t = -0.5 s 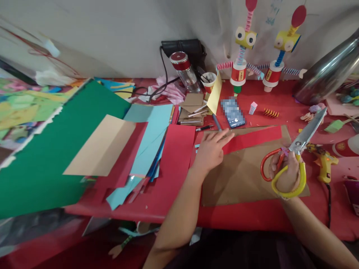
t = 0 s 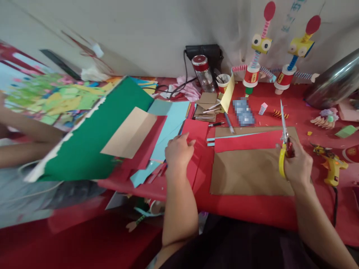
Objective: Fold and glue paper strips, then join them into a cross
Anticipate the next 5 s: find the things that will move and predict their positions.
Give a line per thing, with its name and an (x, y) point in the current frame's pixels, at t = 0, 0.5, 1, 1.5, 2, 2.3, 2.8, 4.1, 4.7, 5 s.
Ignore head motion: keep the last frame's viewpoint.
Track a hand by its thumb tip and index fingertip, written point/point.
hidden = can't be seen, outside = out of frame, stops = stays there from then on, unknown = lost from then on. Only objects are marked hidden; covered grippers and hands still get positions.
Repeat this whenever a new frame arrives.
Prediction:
scissors with yellow and red handles: (286, 140) (293, 143) (291, 145) (294, 147) stops
wide red paper sheet: (194, 146) (194, 150) (177, 141) (225, 129) (218, 157) (229, 169) (236, 159) (233, 159) (231, 158) (230, 158)
left hand: (194, 140)/(192, 132) (194, 146)/(182, 138) (190, 133)/(185, 129) (221, 127)/(221, 122) (213, 163)/(218, 157) (224, 197)/(224, 195) (215, 166)/(214, 169) (215, 161)/(214, 164) (204, 159)/(203, 162) (204, 158)/(202, 161)
right hand: (279, 145)/(283, 140) (288, 145)/(295, 146) (292, 152)/(293, 146) (261, 149)/(265, 130) (242, 176)/(230, 171) (250, 183)/(240, 178) (255, 161)/(256, 165) (255, 167)/(242, 161) (241, 178)/(233, 161) (242, 177)/(233, 160)

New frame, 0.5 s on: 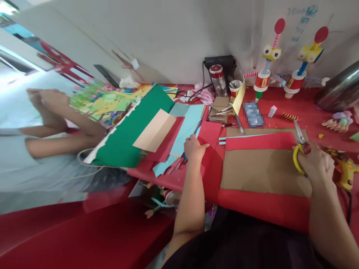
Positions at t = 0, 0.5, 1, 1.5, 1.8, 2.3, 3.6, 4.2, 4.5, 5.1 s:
wide red paper sheet: (208, 146) (199, 133) (238, 124) (231, 149) (239, 163) (245, 153) (242, 154) (239, 153) (238, 152) (239, 156)
left hand: (206, 144)/(196, 136) (206, 130)/(201, 127) (232, 126)/(233, 121) (224, 158)/(229, 154) (233, 190)/(233, 188) (226, 162)/(224, 165) (225, 158)/(225, 161) (215, 156)/(214, 158) (216, 155)/(213, 157) (231, 173)/(234, 162)
right hand: (296, 145)/(305, 147) (300, 152)/(302, 147) (269, 147)/(273, 131) (251, 172)/(240, 165) (258, 180)/(248, 175) (264, 159)/(264, 163) (263, 166)/(250, 159) (249, 175)/(242, 158) stops

